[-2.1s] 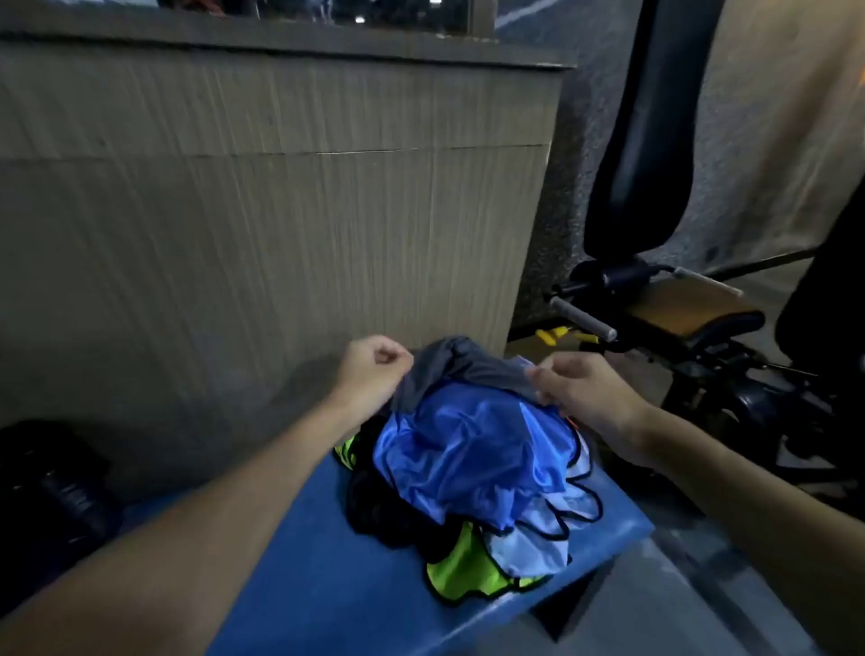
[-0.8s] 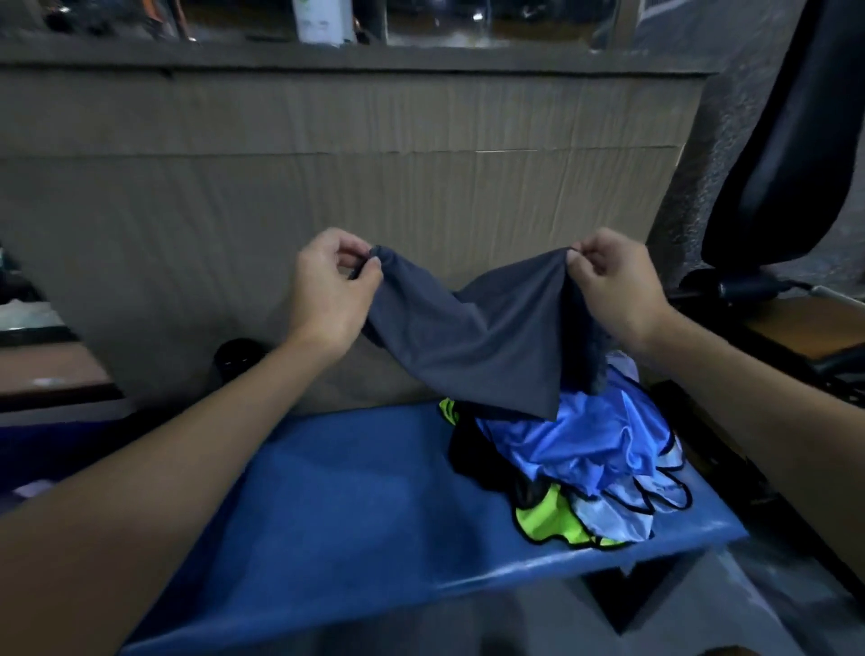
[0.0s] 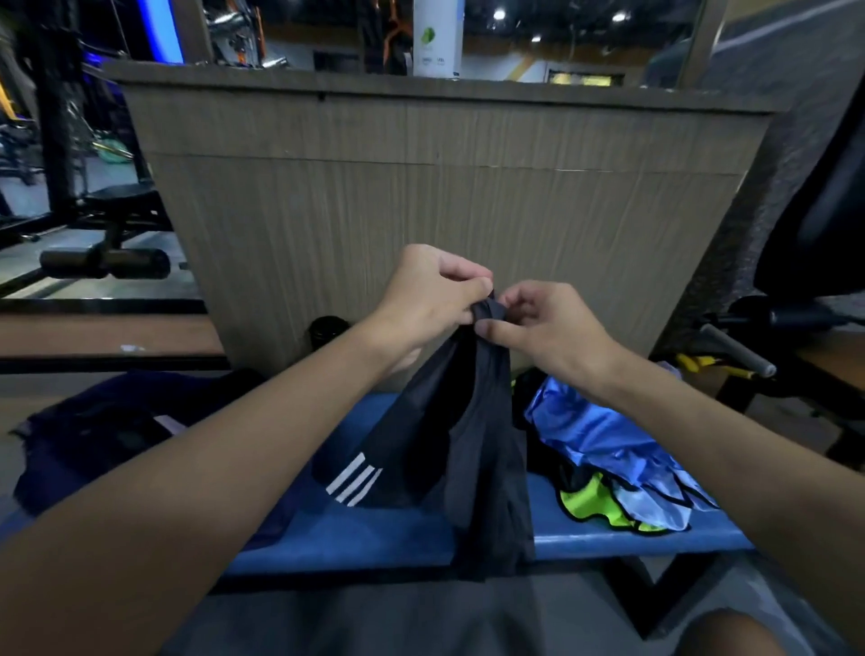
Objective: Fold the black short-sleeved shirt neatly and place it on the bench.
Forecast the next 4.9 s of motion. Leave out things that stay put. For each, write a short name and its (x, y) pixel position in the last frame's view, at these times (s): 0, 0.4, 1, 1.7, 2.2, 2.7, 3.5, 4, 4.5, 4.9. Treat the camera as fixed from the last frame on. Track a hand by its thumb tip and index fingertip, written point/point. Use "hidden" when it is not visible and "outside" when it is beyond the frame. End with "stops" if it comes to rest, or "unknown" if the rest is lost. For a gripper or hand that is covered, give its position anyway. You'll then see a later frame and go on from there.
black short-sleeved shirt: (453, 433) (508, 420) (496, 408) (490, 385) (509, 418) (555, 408) (551, 485) (559, 467) (555, 471) (577, 469)
left hand: (481, 286)/(489, 280) (495, 315)/(496, 311) (481, 284)/(486, 298) (429, 250)/(425, 261) (424, 274)/(433, 280) (427, 236)/(467, 278) (479, 264)/(459, 316) (464, 280)/(474, 302) (468, 270)/(466, 299) (554, 262)/(515, 300)
right hand: (473, 328)/(486, 320) (530, 291)/(511, 299) (582, 348)/(567, 335) (635, 350)/(616, 350) (666, 333)/(647, 322) (715, 296)/(692, 309) (716, 318)/(719, 340) (709, 315)/(702, 324) (696, 292)/(694, 311) (624, 283)/(641, 300)

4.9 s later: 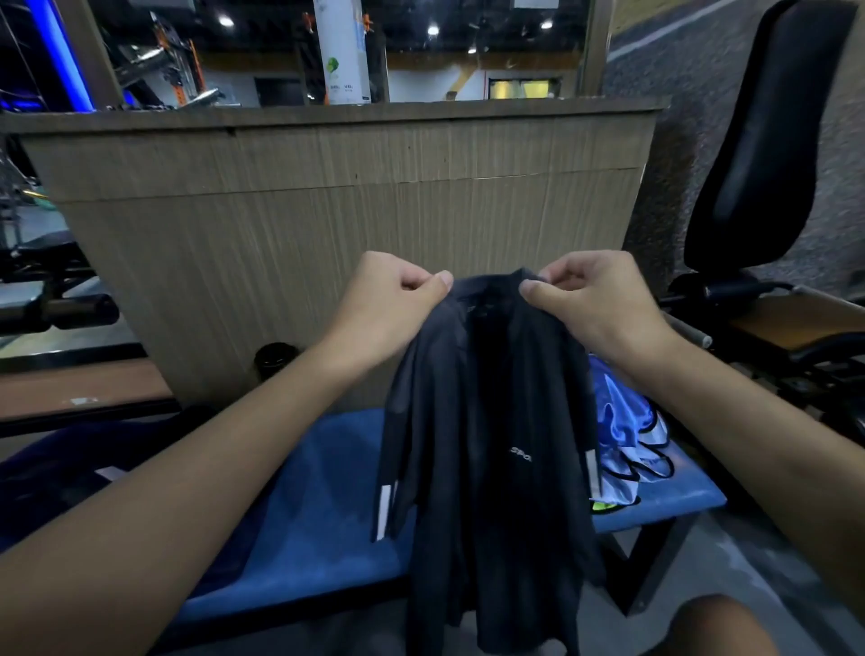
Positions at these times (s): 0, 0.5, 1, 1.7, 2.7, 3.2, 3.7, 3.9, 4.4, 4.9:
black short-sleeved shirt: (493, 460) (488, 464) (471, 477) (510, 483) (496, 472) (490, 466) (516, 475) (508, 479) (489, 464) (423, 396)
left hand: (448, 270)/(424, 309) (489, 285)/(465, 319) (464, 327)/(494, 319) (467, 346)/(483, 337) (440, 338)/(445, 349) (432, 308)/(448, 306) (485, 340)/(493, 334) (478, 329)/(492, 319) (441, 327)/(458, 329) (457, 274)/(439, 275)
right hand: (516, 282)/(532, 296) (483, 304)/(492, 312) (496, 331)/(505, 269) (501, 306)/(495, 315) (516, 332)/(522, 313) (506, 302)/(498, 305) (506, 307)/(498, 309) (504, 301)/(503, 306) (501, 278)/(501, 285) (511, 282)/(513, 303)

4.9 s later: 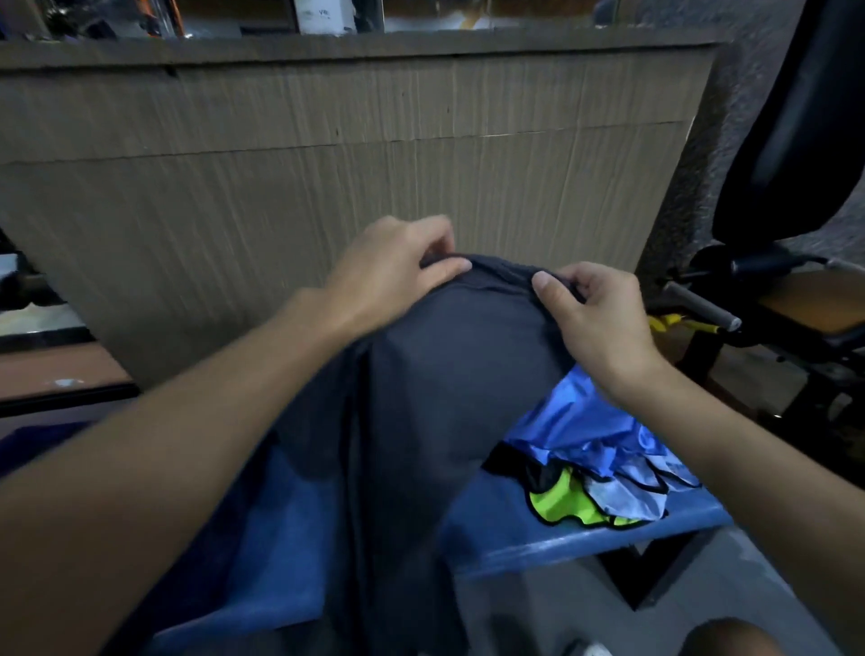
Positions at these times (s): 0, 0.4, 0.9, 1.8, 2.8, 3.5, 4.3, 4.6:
black short-sleeved shirt: (426, 413) (511, 370) (507, 416) (492, 415) (460, 421) stops
left hand: (467, 261)/(446, 262) (577, 264)/(568, 266) (568, 334)/(569, 341) (358, 527)/(353, 529) (318, 455)/(329, 452) (326, 445)/(326, 446) (330, 460)/(325, 466) (300, 443)/(309, 445)
right hand: (536, 271)/(538, 298) (626, 283)/(621, 296) (604, 334)/(600, 336) (407, 500)/(399, 491) (376, 487)/(380, 487) (387, 501)/(384, 497) (402, 499)/(393, 501) (365, 461)/(351, 438)

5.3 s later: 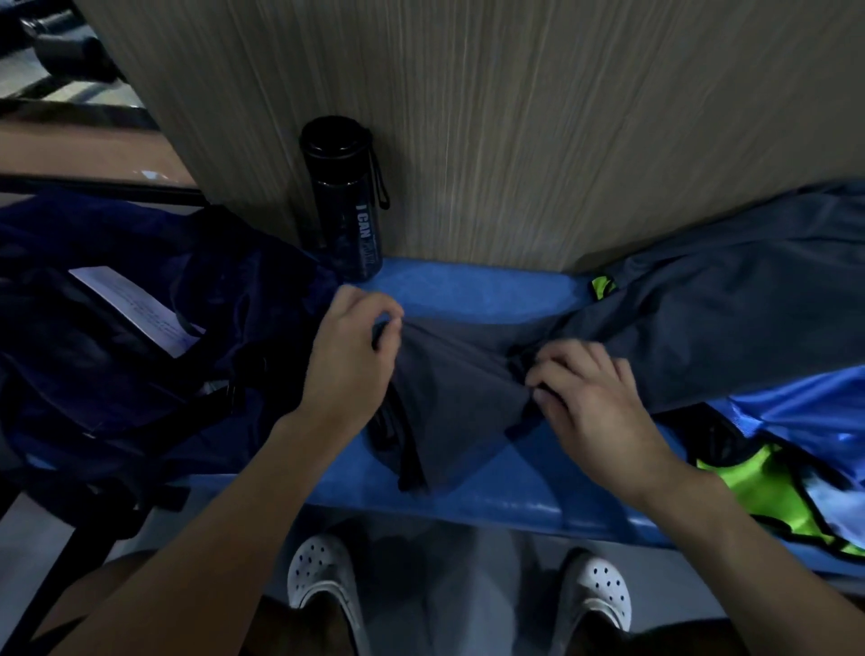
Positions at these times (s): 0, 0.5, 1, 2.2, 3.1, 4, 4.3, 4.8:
black short-sleeved shirt: (655, 338) (666, 336) (671, 342) (635, 345) (651, 343) (656, 324) (669, 326) (641, 343)
left hand: (393, 319)/(402, 315) (442, 409)/(438, 410) (433, 396)/(409, 359) (410, 342)/(382, 283) (401, 385)/(404, 344) (408, 405)/(427, 368) (393, 380)/(399, 327) (411, 391)/(412, 346)
right hand: (540, 395)/(530, 385) (556, 408)/(552, 412) (557, 481)/(547, 443) (497, 399)/(507, 377) (515, 338)/(511, 313) (557, 382)/(547, 367) (532, 335)/(531, 331) (509, 482)/(515, 404)

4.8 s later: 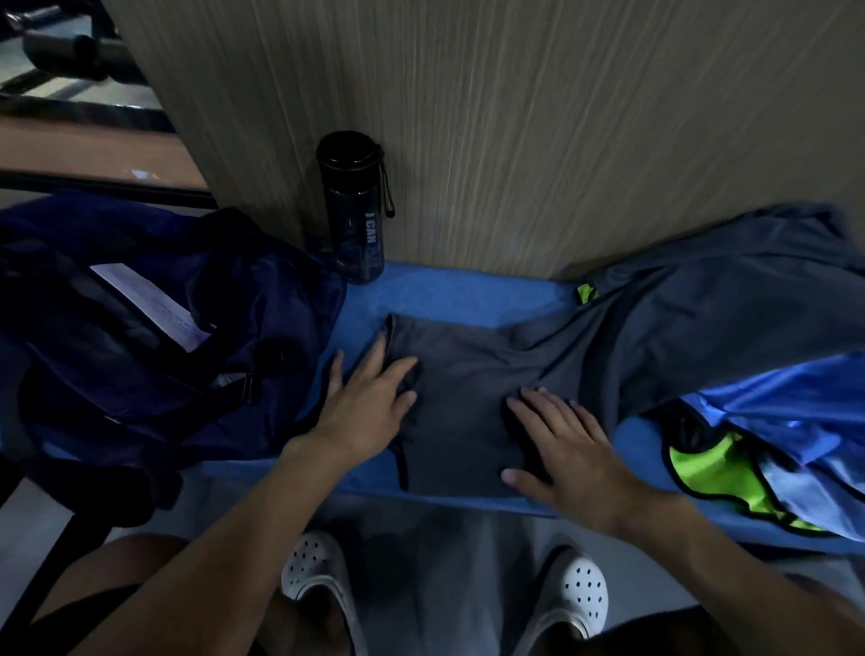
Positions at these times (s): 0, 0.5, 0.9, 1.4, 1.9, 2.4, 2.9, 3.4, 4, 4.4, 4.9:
black short-sleeved shirt: (622, 345) (630, 358) (635, 355) (606, 377) (605, 360) (605, 369) (623, 349) (624, 375) (675, 372) (740, 383) (695, 385)
left hand: (413, 388)/(413, 347) (423, 417)/(428, 368) (474, 396)/(475, 362) (473, 323)/(461, 306) (457, 282)/(459, 286) (446, 317)/(455, 281) (426, 453)/(415, 449) (557, 376)/(563, 357) (801, 273)/(804, 236) outside (753, 269)/(747, 249)
right hand: (504, 470)/(508, 401) (507, 451)/(510, 408) (539, 462)/(533, 411) (589, 304)/(582, 296) (616, 290)/(612, 285) (610, 300)/(593, 288) (564, 433)/(564, 434) (701, 376)/(692, 366) outside outside outside

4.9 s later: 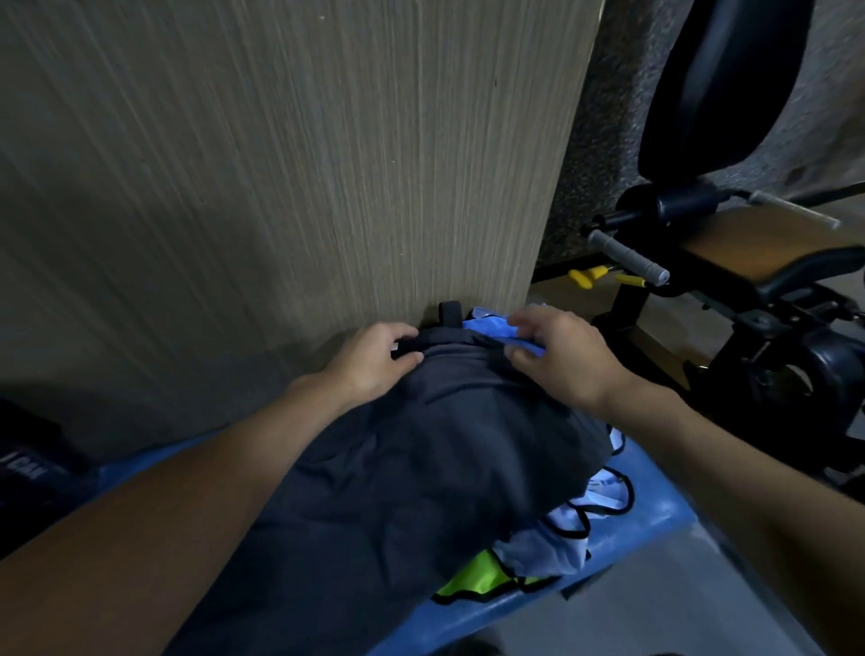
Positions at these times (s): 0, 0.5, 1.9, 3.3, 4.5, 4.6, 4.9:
black short-sleeved shirt: (399, 487) (397, 476) (407, 501) (387, 520) (398, 504) (403, 502) (408, 499)
left hand: (418, 356)/(416, 334) (411, 335)/(417, 320) (430, 383)/(449, 365) (369, 374)/(399, 361) (373, 349)/(381, 354) (362, 324)/(370, 320) (387, 369)/(363, 338)
right hand: (506, 349)/(505, 326) (480, 318)/(484, 324) (544, 369)/(542, 343) (439, 435)/(427, 390) (424, 351)/(422, 348) (423, 335)/(437, 345) (410, 336)/(427, 346)

